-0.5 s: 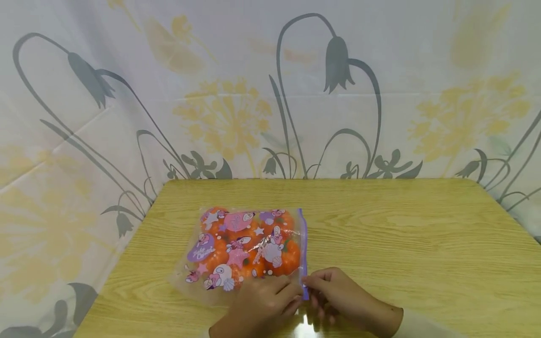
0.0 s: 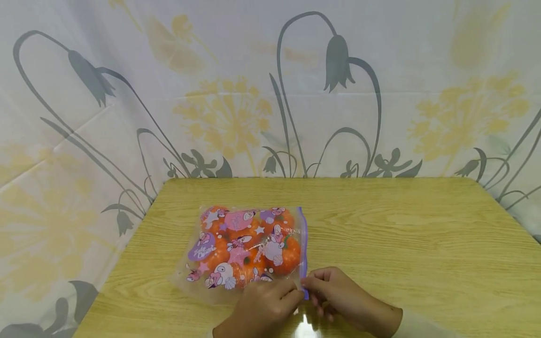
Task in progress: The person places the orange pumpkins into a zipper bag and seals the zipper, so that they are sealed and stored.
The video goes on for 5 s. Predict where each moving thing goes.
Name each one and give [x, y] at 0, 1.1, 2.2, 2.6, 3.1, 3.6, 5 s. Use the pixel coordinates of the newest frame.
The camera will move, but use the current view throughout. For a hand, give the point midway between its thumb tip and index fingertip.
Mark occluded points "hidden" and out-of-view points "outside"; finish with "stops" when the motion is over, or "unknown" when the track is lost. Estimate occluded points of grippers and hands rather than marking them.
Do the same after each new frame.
printed zipper bag of orange pumpkins: [247, 251] [247, 251] [251, 251] [252, 251] [257, 251] [263, 250] [257, 252]
left hand: [304, 295] [303, 297] [308, 291] [307, 279] [312, 286] [313, 290] [314, 293]
right hand: [305, 288] [306, 275] [310, 267] [308, 268] [315, 263] [319, 252] [308, 237]

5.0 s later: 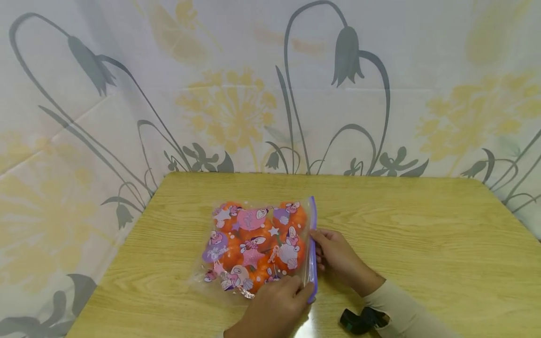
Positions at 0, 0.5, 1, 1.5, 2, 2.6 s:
printed zipper bag of orange pumpkins: [259, 250] [261, 261] stops
left hand: [316, 293] [324, 309] [327, 318] [326, 318] [320, 301] [329, 320]
right hand: [311, 236] [310, 232] [312, 228] stops

